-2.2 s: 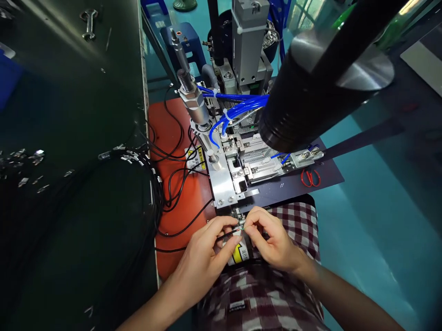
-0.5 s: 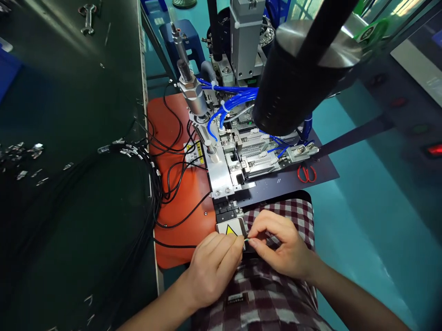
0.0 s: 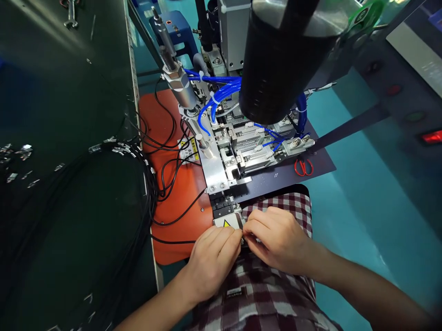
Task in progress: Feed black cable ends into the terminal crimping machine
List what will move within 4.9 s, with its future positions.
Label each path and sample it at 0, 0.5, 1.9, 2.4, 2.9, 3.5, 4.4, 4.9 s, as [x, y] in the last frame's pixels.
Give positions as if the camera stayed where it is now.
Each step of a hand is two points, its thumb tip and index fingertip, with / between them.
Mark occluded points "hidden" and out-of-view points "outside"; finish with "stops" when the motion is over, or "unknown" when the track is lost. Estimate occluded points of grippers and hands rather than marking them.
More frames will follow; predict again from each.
black cable with stripped end: [174, 242] [167, 243] [163, 233] [165, 228] stops
left hand: [237, 244]/[245, 235] [234, 232]/[235, 237] [223, 215]/[227, 212] [212, 212]/[226, 201] stops
right hand: [248, 233]/[249, 238] [250, 219]/[248, 222] [240, 203]/[245, 210] [233, 195]/[238, 202] stops

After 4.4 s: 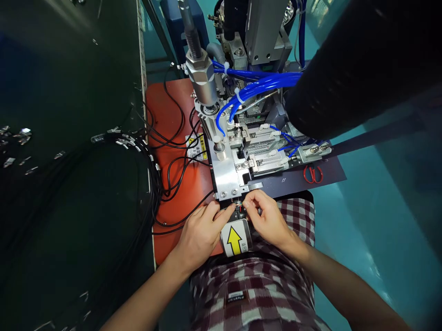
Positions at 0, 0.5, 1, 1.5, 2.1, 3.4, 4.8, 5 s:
right hand: [245, 201]/[246, 208] [242, 199]/[246, 206] [242, 199]/[246, 206] [246, 200]/[247, 208] [246, 200]/[246, 208] [243, 199]/[245, 205] [240, 209]/[242, 216] [247, 208]/[246, 214]

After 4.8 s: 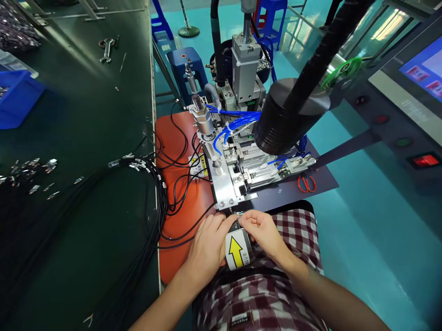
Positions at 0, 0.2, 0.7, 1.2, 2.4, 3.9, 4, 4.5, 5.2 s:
black cable with stripped end: [175, 246] [176, 245] [175, 245] [176, 244] [172, 239] [193, 212] stops
black cable with stripped end: hidden hidden hidden hidden hidden [177, 265] [188, 252] [201, 225] [184, 231]
left hand: [224, 230]/[236, 216] [224, 230]/[235, 216] [224, 232]/[234, 216] [226, 231]/[235, 216] [208, 247]/[203, 224] [172, 269]/[191, 242] [189, 257]/[201, 235] [221, 256]/[228, 234] [221, 268]/[225, 244]
right hand: [238, 219]/[241, 225] [245, 217]/[245, 223] [245, 208]/[244, 215] [238, 207]/[245, 218] [248, 203]/[246, 214] [230, 272]/[214, 270] [219, 289]/[197, 298] [263, 277]/[253, 276] [237, 257]/[233, 252]

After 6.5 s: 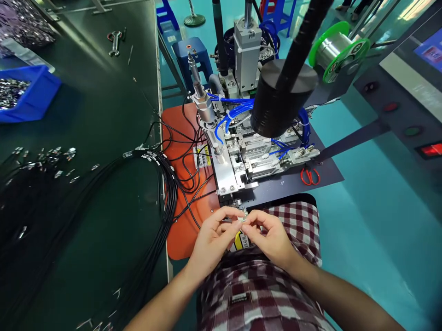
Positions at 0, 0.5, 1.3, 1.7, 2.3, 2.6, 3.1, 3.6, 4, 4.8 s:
black cable with stripped end: [193, 218] [193, 214] [192, 215] [192, 217] [193, 220] [192, 220] [192, 219] [194, 213] [193, 207] [193, 207]
left hand: [243, 222]/[243, 217] [238, 215]/[239, 218] [242, 227]/[242, 230] [242, 225]/[241, 229] [243, 224]/[242, 227] [241, 223]/[241, 228] [239, 227]/[243, 224] [241, 218]/[241, 220] [226, 211]/[237, 205] [227, 213]/[237, 202]
right hand: [241, 224]/[244, 230] [244, 217]/[245, 220] [244, 219]/[247, 226] [246, 216]/[246, 223] [245, 219]/[249, 227] [247, 218]/[245, 222] [243, 219]/[247, 226] [246, 214]/[248, 222] [243, 199]/[246, 205] [243, 198]/[244, 204]

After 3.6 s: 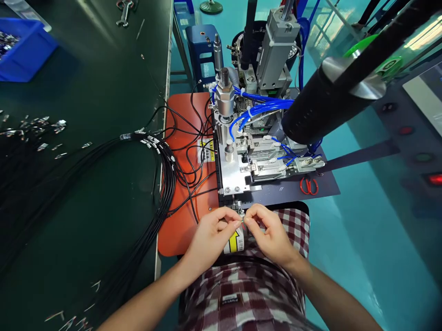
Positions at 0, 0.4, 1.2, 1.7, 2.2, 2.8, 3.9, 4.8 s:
left hand: [242, 221]/[241, 223] [226, 212]/[237, 206] [226, 214]/[237, 203] [227, 213]/[236, 204] [230, 214]/[236, 204] [230, 214]/[236, 204] stops
right hand: [247, 218]/[248, 227] [245, 202]/[246, 208] stops

